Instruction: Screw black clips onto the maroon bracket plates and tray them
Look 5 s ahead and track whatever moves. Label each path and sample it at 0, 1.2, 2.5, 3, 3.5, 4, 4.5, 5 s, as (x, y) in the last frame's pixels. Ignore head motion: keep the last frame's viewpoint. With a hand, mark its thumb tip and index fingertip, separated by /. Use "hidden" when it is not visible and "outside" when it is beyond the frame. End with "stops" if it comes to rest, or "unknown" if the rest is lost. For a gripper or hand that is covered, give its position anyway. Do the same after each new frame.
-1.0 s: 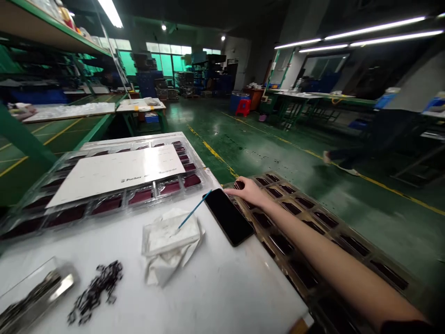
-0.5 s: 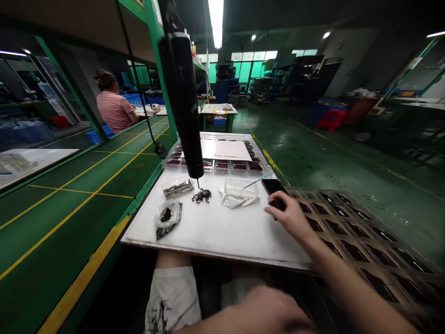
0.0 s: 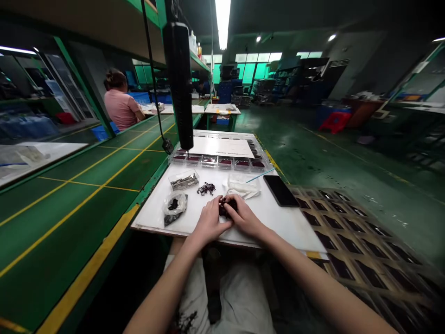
maroon bracket plate: (227, 207) (248, 220) stops
thin blue brush: (259, 176) (259, 176) (251, 198) (249, 202) (245, 204) (288, 208) (284, 214) (288, 183)
left hand: (229, 221)/(223, 198) (247, 205)/(234, 198) (226, 208)/(227, 205) (220, 227)/(218, 209) (221, 227)/(219, 211) (250, 231)/(248, 215) (255, 228)/(253, 217) (253, 230)/(253, 213)
right hand: (226, 206)/(225, 204) (265, 180)/(266, 182) (254, 195)/(256, 204) (255, 190)/(257, 200) (248, 197)/(249, 204) (300, 200)/(297, 205) (293, 212)/(289, 211) (297, 183)/(293, 178)

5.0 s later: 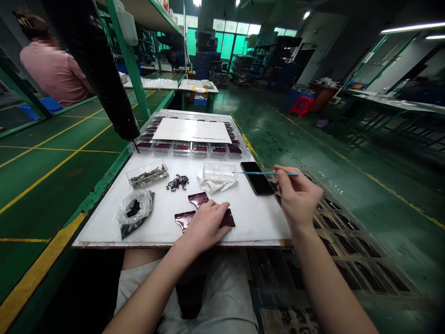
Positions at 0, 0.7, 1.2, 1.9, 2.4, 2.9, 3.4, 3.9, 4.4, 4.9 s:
thin blue brush: (268, 173) (243, 165) stops
small black clip: hidden hidden (204, 187) (202, 209) (195, 214) stops
left hand: (230, 226)/(230, 207) (132, 186)/(137, 184) (148, 170)/(155, 172) (164, 210)/(171, 203) (164, 234)/(171, 233) (175, 228)/(179, 228) (191, 218)/(197, 220) (192, 220)/(197, 222) (192, 220)/(194, 218) (191, 219)/(194, 216)
right hand: (277, 173)/(273, 167) (183, 188)/(183, 190) (205, 190)/(202, 190) (205, 215)/(200, 214) (198, 218)/(194, 220) stops

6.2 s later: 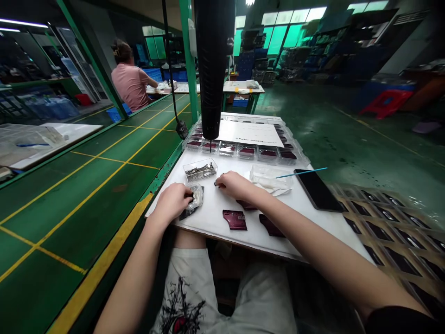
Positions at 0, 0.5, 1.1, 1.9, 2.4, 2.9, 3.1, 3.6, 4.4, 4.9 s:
small black clip: hidden hidden (259, 198) (255, 198) (253, 199) (253, 201) stops
small black clip: hidden hidden hidden hidden hidden hidden hidden hidden (237, 177) (298, 222)
left hand: (190, 198)/(191, 201) (202, 169)/(207, 170) (200, 166)/(204, 166) (226, 200)/(229, 204) (250, 204)/(255, 205) (251, 203)/(255, 205) (251, 203)/(255, 206) (229, 176)/(229, 178) (198, 168)/(203, 171) (233, 183)/(237, 184)
right hand: (224, 187)/(221, 191) (256, 189)/(247, 190) (262, 199)/(261, 200) (260, 200)/(256, 202) (259, 204)/(256, 206) (259, 205)/(256, 206) (259, 204)/(254, 206) (263, 203)/(258, 205) (242, 181)/(236, 180) (301, 226)/(296, 222)

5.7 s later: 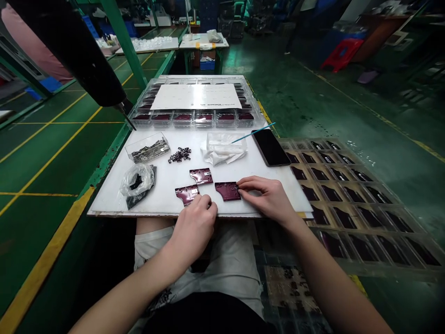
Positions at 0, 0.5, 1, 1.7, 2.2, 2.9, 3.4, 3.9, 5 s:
small black clip: (237, 186) (236, 186) (239, 187) (243, 187) (246, 186) (236, 186) stops
left hand: (203, 211)/(211, 213) (217, 199)/(222, 198) (236, 193)/(239, 190) (244, 181)/(247, 182) (245, 188)/(251, 186) (234, 189)/(237, 191) stops

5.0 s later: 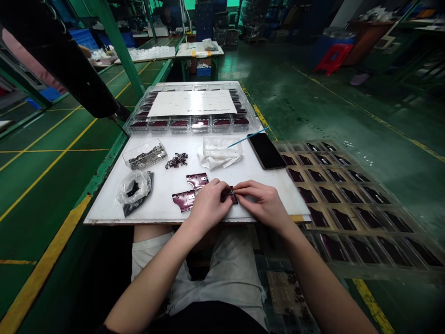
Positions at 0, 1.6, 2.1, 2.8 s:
maroon bracket plate: (232, 197) (221, 195) stops
black electric screwdriver: (61, 58) (61, 58) (147, 118) (206, 175)
left hand: (228, 196)/(231, 194) (132, 187)/(138, 187) (169, 220)/(177, 217) (196, 230)/(196, 228)
right hand: (238, 195)/(233, 195) outside (30, 147)/(94, 134) unknown

